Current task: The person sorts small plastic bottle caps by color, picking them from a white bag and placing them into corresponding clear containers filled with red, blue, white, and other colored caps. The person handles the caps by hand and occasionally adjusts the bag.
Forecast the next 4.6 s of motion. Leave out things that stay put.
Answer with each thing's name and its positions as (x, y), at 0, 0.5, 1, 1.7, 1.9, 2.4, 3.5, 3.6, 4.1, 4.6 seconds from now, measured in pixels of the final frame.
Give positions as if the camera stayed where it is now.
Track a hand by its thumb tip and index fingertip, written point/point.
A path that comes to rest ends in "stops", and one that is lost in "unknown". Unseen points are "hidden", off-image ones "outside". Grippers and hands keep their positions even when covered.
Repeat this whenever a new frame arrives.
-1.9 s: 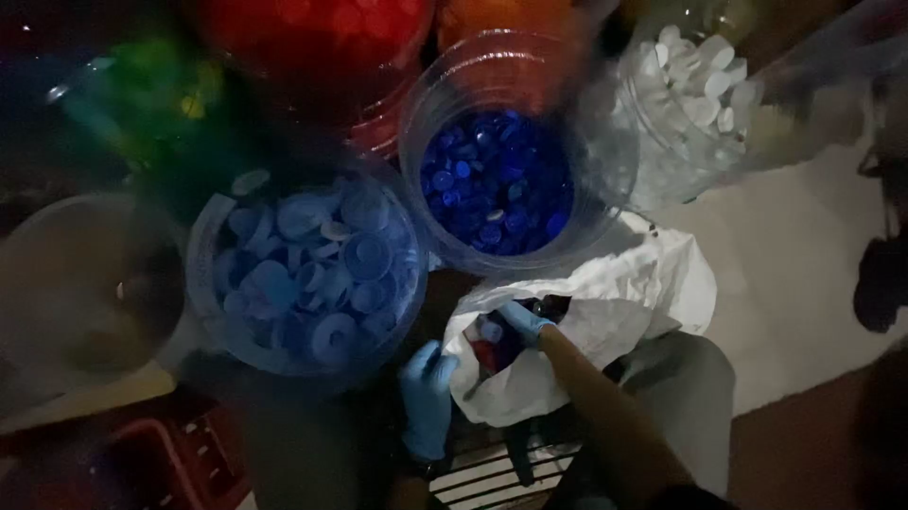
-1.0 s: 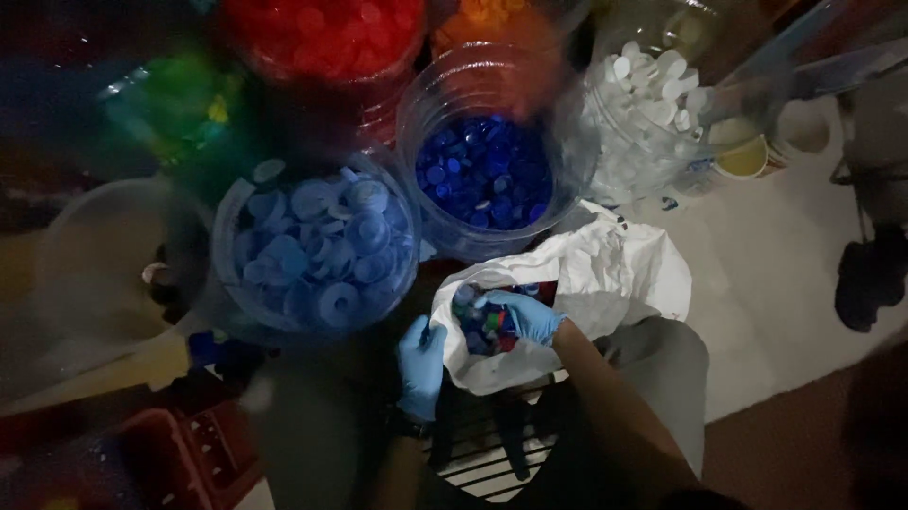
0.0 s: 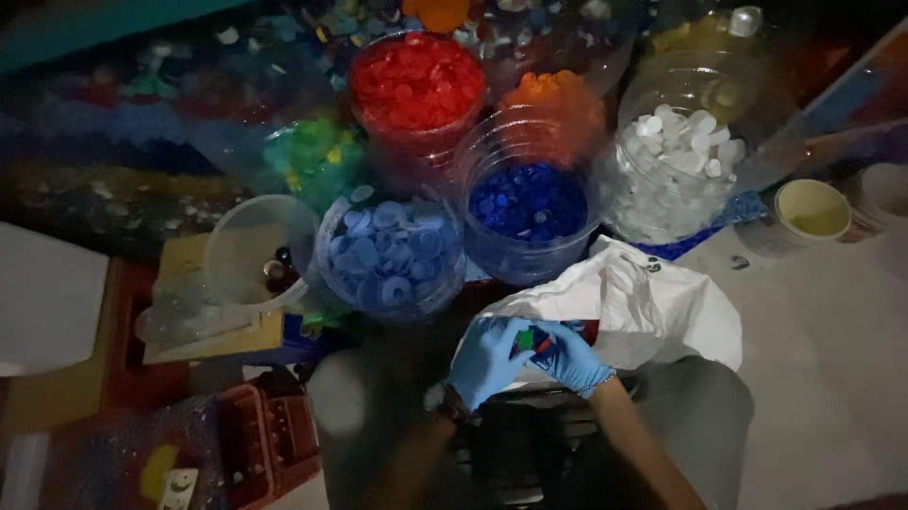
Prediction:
handful of mostly blue and red caps: (536, 344) (533, 341) (528, 342) (534, 341) (532, 342) (530, 343) (548, 334) (556, 346) (557, 329) (566, 336)
green bottle cap: (525, 339) (515, 319) (513, 324) (510, 317) (511, 323) (515, 318) hidden hidden hidden hidden
left hand: (534, 353)/(530, 327) (530, 317)/(537, 317) (508, 332)/(512, 319) (502, 322)/(508, 319) (506, 327)/(510, 323) (518, 326)/(519, 309) (503, 316)/(514, 283) (555, 345)/(558, 323) (543, 220)/(559, 197) (568, 342)/(568, 318)
right hand: (537, 324)/(537, 322) (526, 312)/(520, 322) (519, 323)/(513, 325) (527, 316)/(521, 313) (521, 321)/(513, 317) (521, 322)/(516, 317) (547, 313)/(535, 305) (546, 314)/(535, 309) (573, 310)/(552, 302) (568, 310)/(558, 311)

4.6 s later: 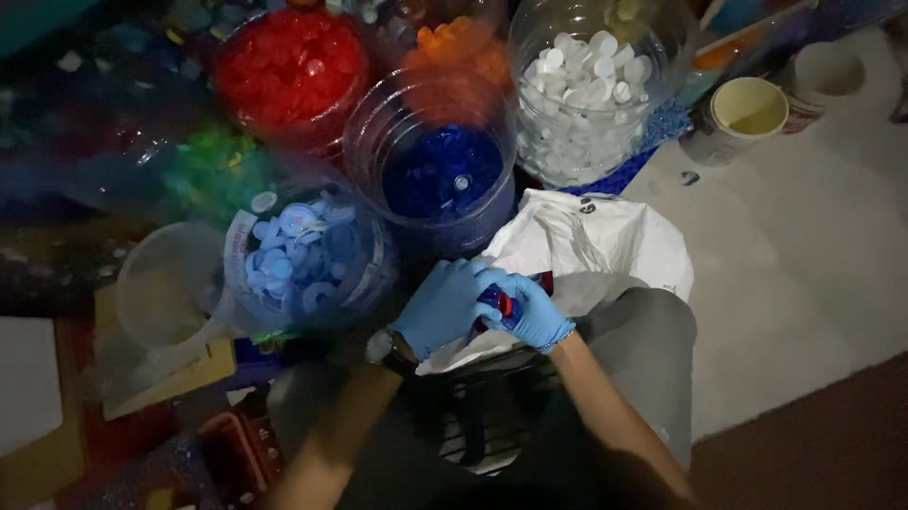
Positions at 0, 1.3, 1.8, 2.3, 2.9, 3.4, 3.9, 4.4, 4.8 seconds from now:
white woven sack: (575, 269) (575, 269) (575, 269) (575, 269) (575, 269) (575, 269) (541, 280) (542, 279) (545, 286)
handful of mostly blue and red caps: (499, 305) (500, 285) (493, 287) (505, 280) (502, 281) (494, 289) (413, 247) hidden hidden
left hand: (500, 311)/(498, 286) (509, 303)/(511, 278) (490, 304)/(504, 299) (511, 305)/(512, 299) (402, 146)/(402, 132) (439, 316)/(449, 314) (458, 355)/(465, 357) (436, 345)/(444, 343) (426, 345)/(423, 321)
right hand: (497, 278)/(487, 281) (508, 259)/(498, 263) (489, 276)/(485, 271) (499, 264)/(495, 255) (500, 264)/(492, 263) (493, 276)/(484, 269) (400, 261)/(392, 245) (301, 58)/(268, 12) (449, 305)/(461, 315)

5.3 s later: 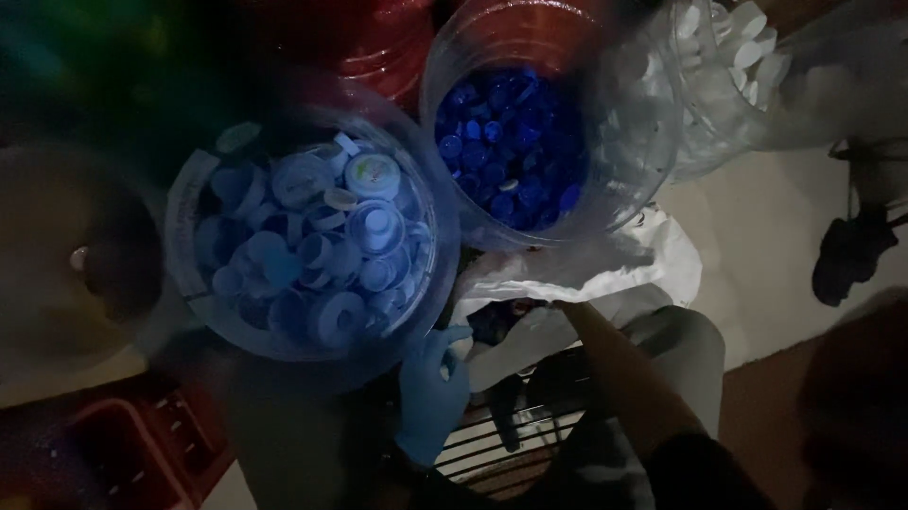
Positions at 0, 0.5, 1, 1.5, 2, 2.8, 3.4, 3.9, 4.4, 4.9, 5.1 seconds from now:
white woven sack: (575, 290) (579, 293) (583, 291) (591, 280) (630, 295) stops
handful of blue, white and red caps: hidden hidden (491, 318) (534, 308) (558, 314) (579, 319) (585, 316) (572, 309) (572, 315) (586, 317) (589, 321)
left hand: (451, 352)/(467, 339) (466, 349)/(471, 338) (447, 346)/(461, 330) (446, 353)/(466, 333) (570, 384)/(582, 359) (551, 308)/(544, 293) (510, 300)/(510, 297) (507, 304)/(518, 302) (574, 314)/(570, 284) (634, 308)/(649, 278) (647, 234)/(691, 168)
right hand: (494, 295)/(501, 285) (489, 285)/(482, 289) (478, 283)/(471, 291) (546, 275)/(522, 280) (572, 282)/(551, 277) (600, 277)/(572, 278) (609, 276)/(593, 294) (588, 271)/(570, 287) (587, 273)/(566, 294) (595, 272)/(575, 291) (601, 270)/(577, 291)

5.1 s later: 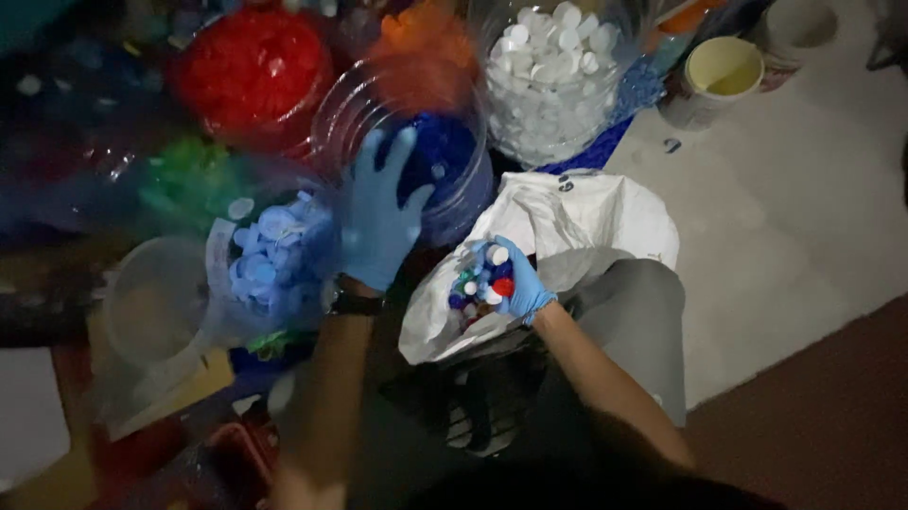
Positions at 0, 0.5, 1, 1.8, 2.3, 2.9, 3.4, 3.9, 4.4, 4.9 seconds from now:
left hand: (427, 184)/(414, 135) (510, 275)/(492, 248) (499, 276)/(482, 243) (497, 275)/(485, 235) (502, 272)/(502, 245) (477, 266)/(480, 254) (481, 272)/(477, 264) (441, 211)/(427, 203) (491, 272)/(490, 267) (487, 278)/(480, 277)
right hand: (492, 232)/(479, 254) (487, 235)/(479, 249) (484, 250)/(482, 272) (492, 244)/(484, 273) (498, 232)/(487, 249) (496, 235)/(486, 254) (496, 231)/(479, 248) (494, 226)/(472, 244) (490, 229)/(473, 245) (480, 234)/(469, 247)

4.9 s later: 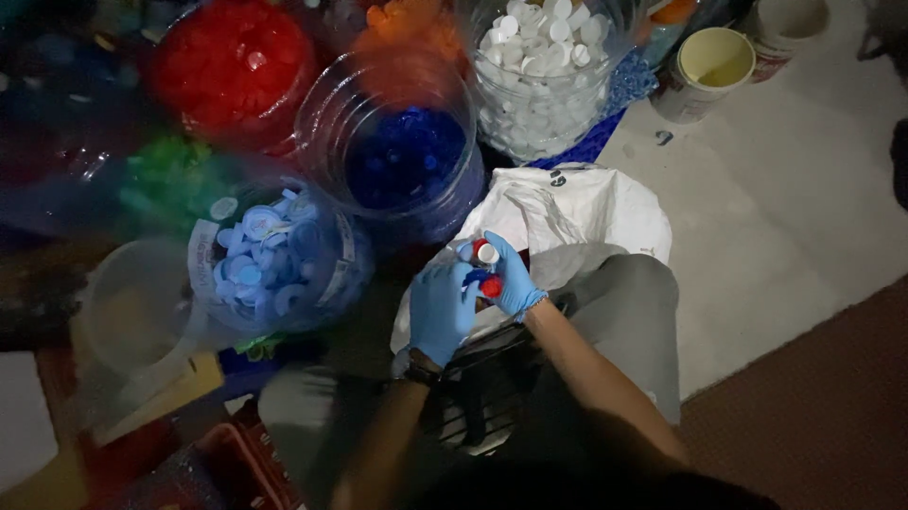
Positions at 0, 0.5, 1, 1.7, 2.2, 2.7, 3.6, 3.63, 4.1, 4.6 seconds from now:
handful of blue, white and red caps: (485, 272) (480, 282) (476, 291) (490, 287) (525, 297) (509, 311) (493, 286) (492, 285) (497, 300) (480, 307)
white bottle cap: hidden hidden hidden hidden hidden hidden (496, 279) (495, 278) (476, 280) (452, 283)
left hand: (482, 277)/(474, 276) (447, 268)/(447, 257) (453, 271)/(451, 257) (425, 199)/(399, 150) (483, 259)/(495, 236) (484, 308)/(486, 292) (539, 151)/(521, 156) (539, 131)/(525, 138) (508, 230)/(498, 223) (461, 291)/(455, 271)
right hand: (474, 232)/(463, 245) (467, 251)/(463, 258) (456, 264)/(455, 265) (472, 261)/(470, 265) (505, 274)/(501, 271) (492, 288)/(489, 285) (487, 254)/(478, 273) (488, 253)/(476, 272) (491, 248)/(480, 255) (462, 265)/(462, 295)

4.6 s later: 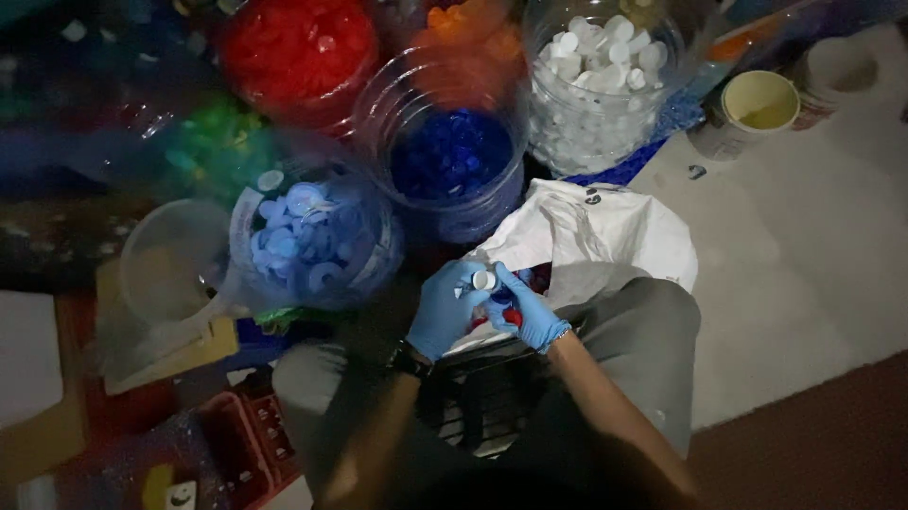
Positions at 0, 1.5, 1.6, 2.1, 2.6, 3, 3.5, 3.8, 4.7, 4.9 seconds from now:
white bottle cap: (482, 280) (525, 197) (546, 120) hidden hidden hidden hidden hidden hidden hidden
left hand: (490, 290)/(486, 269) (537, 179)/(530, 183) (552, 111)/(545, 119) (525, 215)/(535, 206) (496, 297)/(492, 298) (346, 264)/(342, 251) (439, 329)/(451, 304) (428, 316)/(440, 307) (488, 309)/(485, 301) (490, 306)/(483, 291)
right hand: (493, 265)/(490, 294) (504, 265)/(505, 285) (504, 263)/(502, 277) (514, 257)/(510, 273) (495, 272)/(492, 280) (501, 274)/(499, 281) (498, 277)/(487, 281) (491, 292)/(501, 298) stops

